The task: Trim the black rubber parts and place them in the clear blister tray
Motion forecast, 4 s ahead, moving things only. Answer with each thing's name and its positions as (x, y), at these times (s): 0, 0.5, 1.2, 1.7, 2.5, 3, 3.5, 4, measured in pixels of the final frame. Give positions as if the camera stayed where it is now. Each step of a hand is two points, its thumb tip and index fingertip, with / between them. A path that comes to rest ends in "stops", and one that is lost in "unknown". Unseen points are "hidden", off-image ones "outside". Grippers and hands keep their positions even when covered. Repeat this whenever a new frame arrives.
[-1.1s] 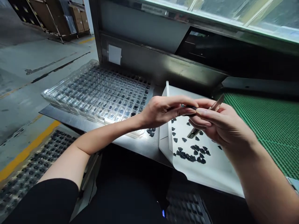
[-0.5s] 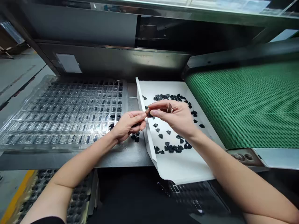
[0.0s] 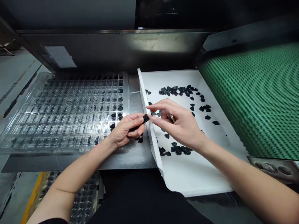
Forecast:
slim metal utility knife: (169, 116) (163, 120) (164, 122) (163, 121) (162, 114) (153, 118) (150, 119) (150, 120)
right hand: (150, 118)/(146, 108) (148, 123)/(145, 115) (150, 124)/(144, 116) (150, 125)/(144, 116) (158, 114)/(148, 108) (155, 119)/(147, 109) (152, 120)/(145, 111) (153, 120)/(144, 112)

